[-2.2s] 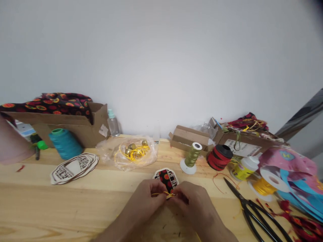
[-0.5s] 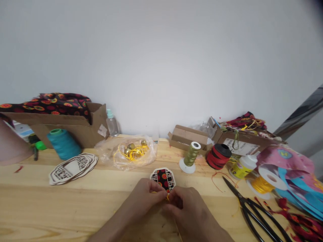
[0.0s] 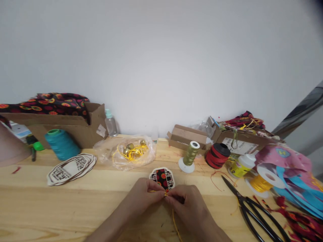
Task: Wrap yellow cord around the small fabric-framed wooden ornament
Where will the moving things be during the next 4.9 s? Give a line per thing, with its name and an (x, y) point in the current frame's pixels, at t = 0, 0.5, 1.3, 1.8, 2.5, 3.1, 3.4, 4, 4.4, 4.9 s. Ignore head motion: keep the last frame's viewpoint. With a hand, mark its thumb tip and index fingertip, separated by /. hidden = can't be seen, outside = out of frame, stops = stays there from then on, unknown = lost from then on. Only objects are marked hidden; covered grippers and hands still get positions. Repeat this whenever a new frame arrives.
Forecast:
fabric-filled wooden lattice ornament: (162, 180) (162, 180) (162, 181) (162, 179) (161, 177) (162, 176) (163, 176) (163, 176) (164, 174) (169, 173)
length of yellow cord: (167, 195) (167, 194) (165, 196) (166, 195) (165, 192) (166, 191) (167, 190) (167, 190) (172, 193) (174, 189)
right hand: (168, 197)/(165, 202) (168, 196)/(165, 199) (170, 202)/(166, 210) (171, 196)/(166, 202) (171, 195)/(165, 201) (175, 195)/(164, 195) (178, 194)/(168, 194) (172, 185)/(171, 210) (169, 185)/(169, 195) (173, 182)/(170, 187)

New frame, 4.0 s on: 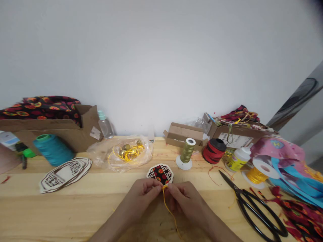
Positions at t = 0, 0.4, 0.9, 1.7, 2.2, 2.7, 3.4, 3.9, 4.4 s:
fabric-filled wooden lattice ornament: (160, 175) (160, 173) (165, 172) (164, 171) (164, 172) (164, 171) (164, 179) (165, 179) (164, 182)
length of yellow cord: (165, 189) (169, 192) (171, 187) (170, 187) (170, 183) (170, 181) (171, 190) (171, 192) (170, 192)
left hand: (165, 186)/(169, 192) (167, 188)/(173, 187) (166, 189)/(172, 186) (170, 184)/(171, 189) (170, 182)/(173, 185) (169, 183)/(174, 188) (171, 189)/(176, 197) (173, 188)/(180, 190) (170, 192)/(173, 203)
right hand: (169, 183)/(169, 208) (166, 184)/(166, 193) (169, 180)/(167, 185) (171, 179)/(169, 184) (170, 179)/(168, 184) (171, 175)/(169, 187) (172, 179)/(169, 183) (171, 182)/(167, 187) (170, 180)/(169, 185)

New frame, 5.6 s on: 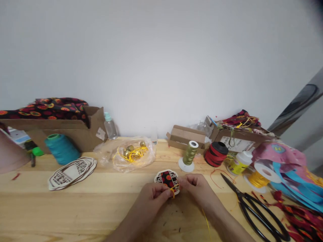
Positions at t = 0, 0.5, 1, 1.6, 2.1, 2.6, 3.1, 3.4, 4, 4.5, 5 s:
length of yellow cord: (173, 192) (168, 191) (169, 190) (168, 189) (169, 190) (171, 195) (171, 196) (170, 196) (169, 196) (170, 202) (171, 201)
left hand: (173, 191)/(175, 199) (171, 192)/(177, 200) (171, 188)/(172, 204) (169, 186)/(174, 193) (170, 191)/(171, 174) (170, 191)/(168, 180) (168, 194)/(169, 188) (166, 195)/(170, 197) (170, 195)/(176, 192) (171, 191)/(172, 198) (173, 196)/(175, 198)
right hand: (178, 177)/(179, 189) (170, 195)/(165, 191) (171, 195)/(167, 191) (173, 188)/(169, 192) (174, 187)/(168, 192) (200, 178)/(201, 193) (200, 228)/(203, 229) (173, 197)/(174, 194) (174, 194)/(174, 197) (174, 198)/(172, 197) (176, 195)/(178, 192)

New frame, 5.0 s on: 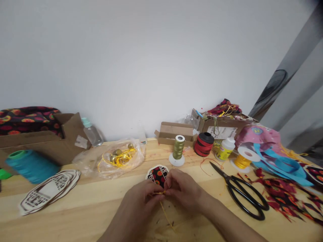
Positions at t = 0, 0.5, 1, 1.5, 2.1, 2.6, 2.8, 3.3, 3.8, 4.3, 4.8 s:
length of yellow cord: (161, 199) (162, 198) (161, 197) (164, 195) (164, 192) (165, 192) stops
left hand: (163, 194)/(166, 195) (163, 189)/(164, 198) (164, 187)/(164, 195) (163, 188)/(162, 195) (166, 187)/(164, 198) (168, 187)/(165, 199) (169, 187)/(167, 198) (166, 187)/(165, 200) (165, 190)/(169, 197) (167, 190)/(171, 202) (164, 192)/(168, 199)
right hand: (167, 192)/(168, 189) (168, 189)/(169, 189) (166, 203)/(168, 208) (182, 201)/(180, 205) (164, 195)/(165, 202) (169, 195)/(167, 202) (172, 196)/(166, 204) (172, 197)/(165, 204) (170, 186)/(168, 191) (170, 184)/(166, 190) (170, 180)/(168, 185)

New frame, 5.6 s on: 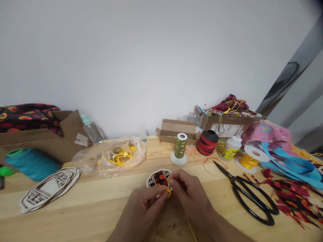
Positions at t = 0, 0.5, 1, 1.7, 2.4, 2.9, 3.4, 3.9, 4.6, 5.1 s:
fabric-filled wooden lattice ornament: (159, 182) (161, 181) (161, 181) (162, 181) (162, 182) (160, 180) (160, 178) (158, 179) (164, 172) (159, 174)
length of yellow cord: (169, 192) (169, 193) (170, 193) (170, 193) (167, 196) (161, 190) (163, 188) (158, 196) (164, 192) (163, 188)
left hand: (168, 194)/(173, 200) (172, 195)/(173, 204) (168, 193)/(174, 197) (168, 196)/(174, 205) (168, 196)/(173, 204) (159, 189)/(161, 192) (160, 190)/(163, 196) (154, 196)/(156, 200) (166, 194)/(163, 206) (162, 188)/(164, 199)
right hand: (172, 180)/(168, 185) (171, 182)/(168, 187) (170, 183)/(167, 188) (170, 182)/(168, 188) (169, 184)/(166, 189) (168, 181)/(168, 190) (169, 175)/(174, 194) (169, 176)/(175, 199) (171, 170)/(168, 183) (168, 197)/(170, 200)

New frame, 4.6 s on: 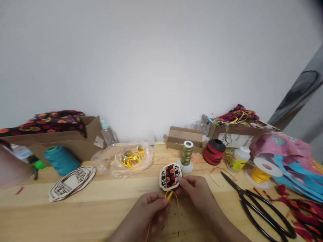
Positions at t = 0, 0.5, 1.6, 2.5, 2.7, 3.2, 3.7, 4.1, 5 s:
fabric-filled wooden lattice ornament: (171, 177) (166, 179) (160, 180) stops
length of yellow cord: (170, 196) (169, 192) (166, 190) (162, 189) (162, 189) (163, 193) (164, 194) (165, 195) (167, 194)
left hand: (172, 198)/(169, 209) (169, 192)/(170, 203) (164, 191)/(168, 200) (163, 189)/(165, 207) (165, 190)/(166, 206) (165, 189)/(166, 205) (165, 190)/(167, 207) (163, 190)/(170, 191) (166, 193)/(165, 183)
right hand: (177, 175)/(174, 188) (173, 202)/(175, 206) (173, 187)/(166, 184) (165, 196)/(161, 206) (167, 196)/(164, 208) (167, 196)/(161, 193) (169, 194)/(165, 196) (170, 194)/(166, 198) (170, 192)/(171, 196)

